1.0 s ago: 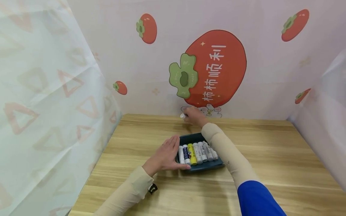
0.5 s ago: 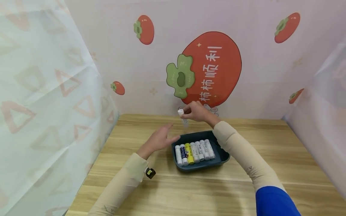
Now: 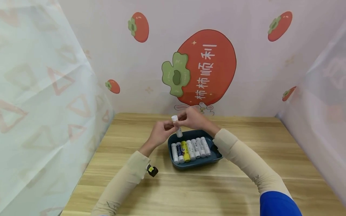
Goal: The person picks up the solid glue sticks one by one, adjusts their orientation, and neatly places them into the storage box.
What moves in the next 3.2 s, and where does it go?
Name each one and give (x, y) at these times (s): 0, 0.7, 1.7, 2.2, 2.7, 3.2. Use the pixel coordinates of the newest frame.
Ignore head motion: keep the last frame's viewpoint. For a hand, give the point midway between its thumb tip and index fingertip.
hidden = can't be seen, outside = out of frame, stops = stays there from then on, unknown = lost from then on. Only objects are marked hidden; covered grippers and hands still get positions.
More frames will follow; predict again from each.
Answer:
white glue stick: (177, 126) (180, 128) (209, 136) (209, 141) stops
left hand: (176, 127) (179, 131) (176, 149) (176, 151) unknown
right hand: (172, 124) (179, 135) (211, 145) stops

